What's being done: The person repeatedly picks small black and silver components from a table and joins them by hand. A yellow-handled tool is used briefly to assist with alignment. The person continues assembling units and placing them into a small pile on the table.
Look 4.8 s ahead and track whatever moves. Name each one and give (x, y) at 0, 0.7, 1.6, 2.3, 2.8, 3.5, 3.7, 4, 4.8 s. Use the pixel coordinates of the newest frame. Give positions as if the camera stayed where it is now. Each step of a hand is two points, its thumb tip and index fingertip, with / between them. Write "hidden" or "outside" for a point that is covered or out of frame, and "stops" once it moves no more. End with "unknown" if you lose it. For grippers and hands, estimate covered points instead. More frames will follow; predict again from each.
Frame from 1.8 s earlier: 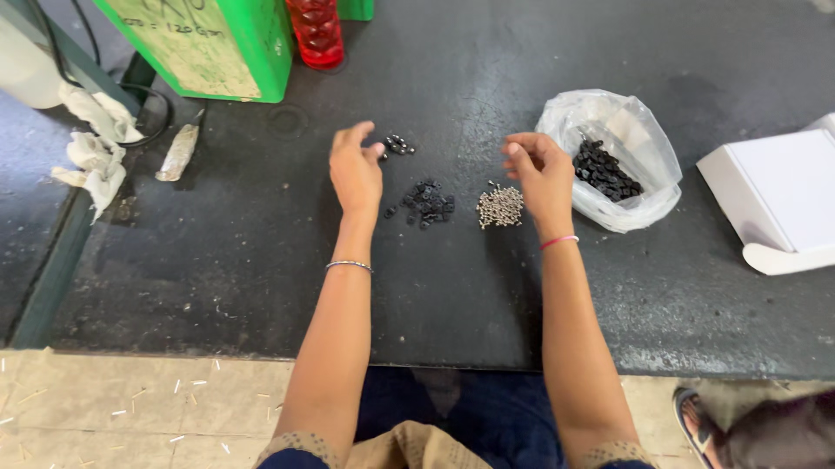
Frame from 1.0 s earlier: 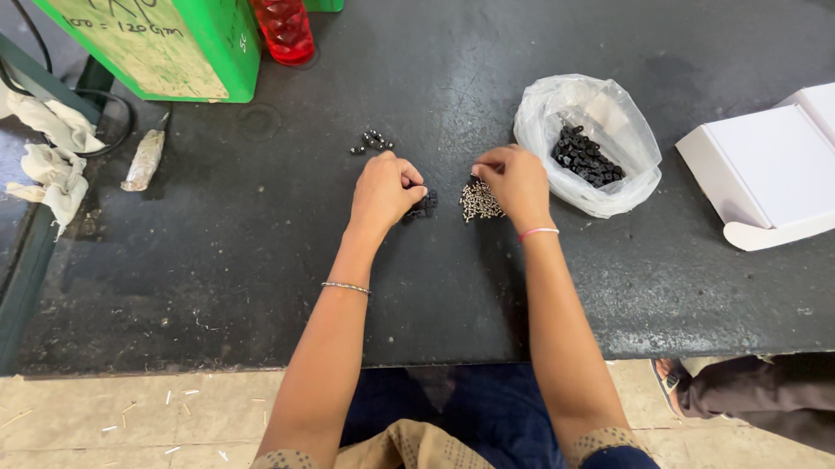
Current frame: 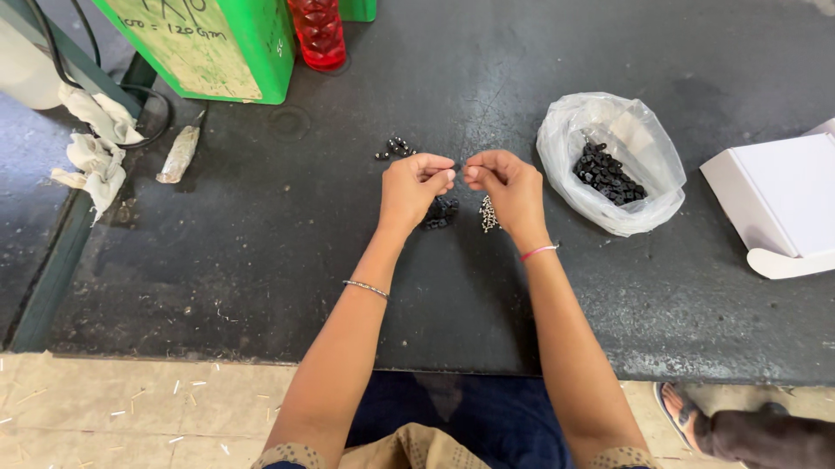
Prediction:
small black plastic component: (455, 168) (478, 175) (408, 174) (422, 168) (434, 181) (442, 198) (447, 208) (379, 189) hidden
tiny silver pin: hidden hidden hidden (440, 166) (437, 183) hidden hidden hidden hidden
left hand: (449, 173)/(449, 165) (470, 181)/(470, 173) (410, 181)/(412, 171) (421, 176)/(420, 172) (431, 188)/(430, 183) (437, 203)/(436, 198) (443, 213)/(442, 208) (376, 194)/(374, 186) (435, 239)/(432, 225)
right hand: (473, 169)/(471, 162) (482, 177)/(485, 166) (460, 208)/(476, 205) (449, 166)/(445, 160) (441, 186)/(443, 179) (446, 204)/(446, 192) (452, 212)/(452, 200) (474, 199)/(474, 186) (516, 215)/(510, 205)

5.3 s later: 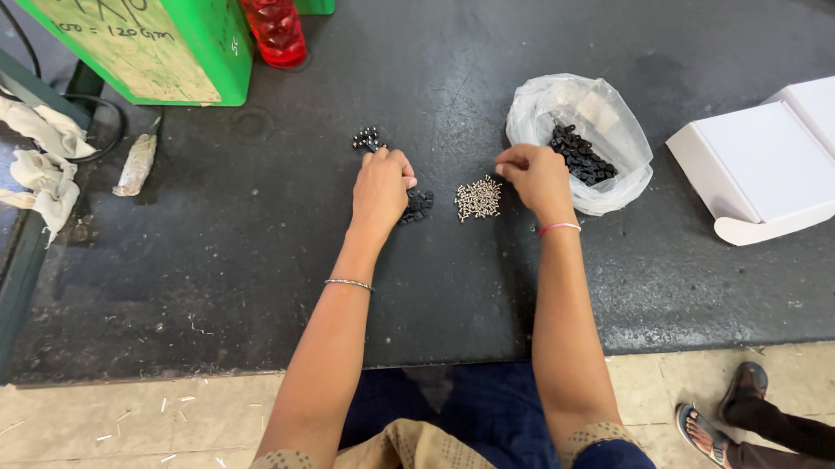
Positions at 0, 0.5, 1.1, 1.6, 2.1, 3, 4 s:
small black plastic component: hidden hidden (435, 145) (441, 151) (441, 150) (421, 133) (435, 146)
left hand: (412, 178)/(406, 176) (424, 145)/(422, 147) (429, 151)/(428, 144) (438, 157)/(436, 150) (436, 157)/(437, 148) (419, 140)/(420, 128) (433, 153)/(431, 147)
right hand: (499, 168)/(502, 159) (480, 166)/(488, 164) (456, 143)/(453, 134) (447, 153)/(450, 146) (446, 154)/(448, 144) (452, 190)/(446, 177) (442, 150)/(442, 143)

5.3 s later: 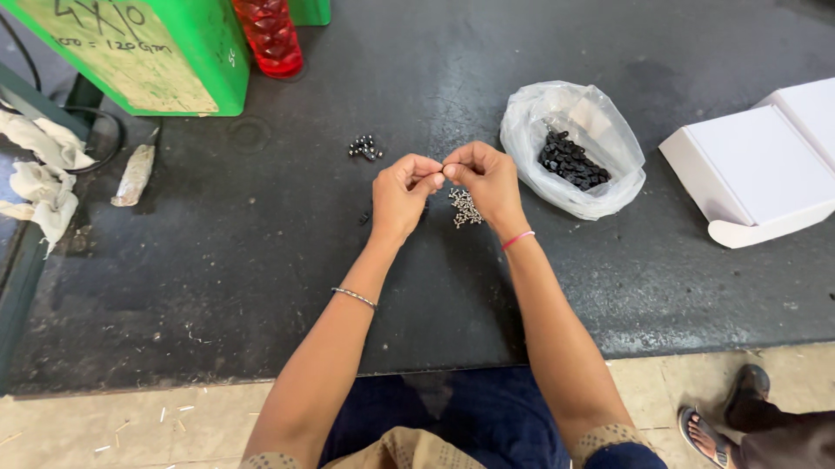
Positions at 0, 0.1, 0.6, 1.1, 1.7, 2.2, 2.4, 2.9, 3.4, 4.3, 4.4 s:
small black plastic component: (442, 169) (442, 166) (414, 154) hidden hidden hidden hidden hidden hidden hidden hidden
small black plastic component: hidden hidden hidden hidden hidden (415, 181) (410, 172) (417, 167) (421, 172) (394, 153) (396, 155)
left hand: (439, 175)/(439, 170) (439, 173)/(437, 167) (406, 157)/(403, 150) (395, 184)/(390, 175) (411, 174)/(407, 170) (411, 183)/(414, 172) (407, 179)/(406, 166) (411, 174)/(410, 166) (415, 177)/(415, 168) (386, 152)/(384, 150) (389, 153)/(388, 148)
right hand: (448, 167)/(449, 165) (447, 165)/(449, 162) (457, 152)/(455, 141) (483, 149)/(477, 145) (450, 198)/(465, 192) (447, 194)/(456, 190) (441, 174)/(442, 167) (425, 174)/(427, 167) (426, 179)/(428, 168) (437, 190)/(441, 181) (436, 193)/(441, 183)

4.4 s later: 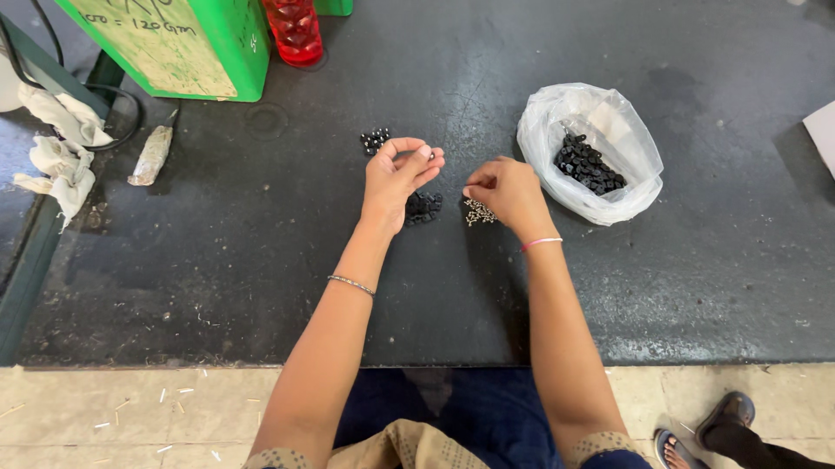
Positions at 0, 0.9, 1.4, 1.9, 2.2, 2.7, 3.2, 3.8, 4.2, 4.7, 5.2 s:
small black plastic component: (432, 154) (429, 160) (430, 162) (430, 164) (428, 166) (441, 163) (448, 157) hidden hidden hidden hidden
left hand: (425, 151)/(424, 147) (429, 168)/(431, 149) (426, 169)/(423, 162) (427, 172)/(425, 164) (423, 172)/(423, 167) (435, 169)/(435, 161) (446, 163)/(444, 157) (380, 130)/(380, 121) (390, 155)/(385, 144) (397, 171)/(392, 165) (418, 157)/(415, 146)
right hand: (467, 193)/(472, 183) (462, 185)/(466, 181) (443, 163)/(443, 155) (435, 169)/(437, 161) (432, 173)/(433, 156) (444, 168)/(444, 157) (453, 153)/(455, 152) (478, 131)/(485, 116) (487, 137)/(489, 126) (501, 164)/(505, 157) (490, 177)/(487, 164)

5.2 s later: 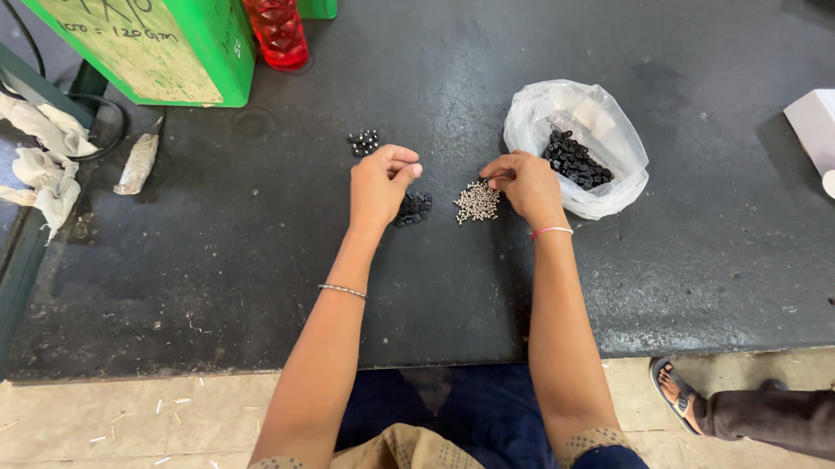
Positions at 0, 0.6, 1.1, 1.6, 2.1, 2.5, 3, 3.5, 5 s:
small black plastic component: hidden (433, 172) (435, 167) (438, 168) (439, 161) (406, 153) (413, 156) (416, 158) (419, 170)
left hand: (415, 168)/(413, 158) (430, 175)/(430, 164) (430, 172)/(428, 165) (434, 173)/(432, 167) (435, 169)/(434, 161) (408, 155)/(405, 153) (411, 164)/(412, 150) (412, 167)/(415, 153) (416, 176)/(416, 170)
right hand: (489, 186)/(485, 174) (485, 185)/(485, 176) (452, 166)/(455, 161) (444, 170)/(449, 165) (446, 165)/(444, 157) (448, 205)/(452, 197) (444, 202)/(450, 199) (445, 201)/(447, 198) (424, 169)/(423, 162)

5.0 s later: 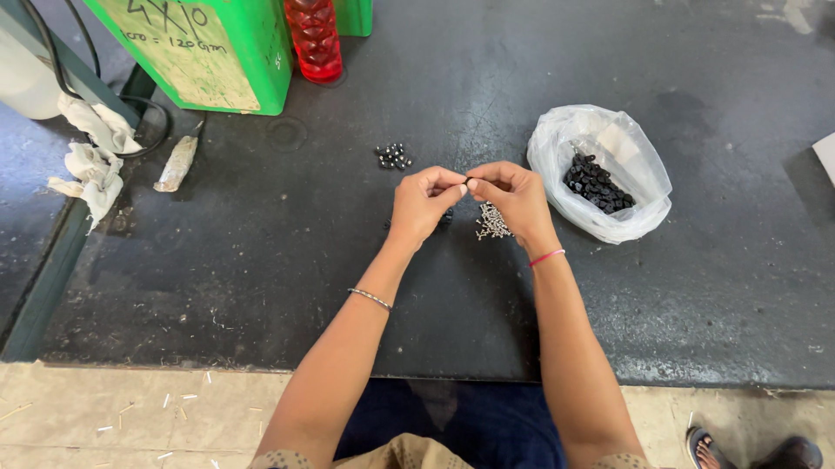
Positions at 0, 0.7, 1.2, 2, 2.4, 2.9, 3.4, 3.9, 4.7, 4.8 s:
small black plastic component: hidden hidden hidden (448, 182) (452, 176) (455, 179) (458, 175) (443, 162) (459, 173) (461, 174)
left hand: (462, 188)/(462, 183) (391, 174)/(390, 164) (402, 193)/(399, 185) (442, 184)/(445, 173) (446, 178)/(446, 170) (450, 182)/(451, 175) (456, 181)/(456, 173) (443, 167)/(442, 160) (456, 180)/(454, 175) (456, 181)/(454, 176)
right hand: (472, 182)/(470, 175) (509, 166)/(505, 158) (525, 200)/(523, 191) (499, 192)/(502, 186) (459, 183)/(464, 176) (462, 185)/(467, 180) (466, 179)/(465, 172) (475, 218)/(477, 209) (477, 173)/(474, 165) (472, 176)/(472, 170)

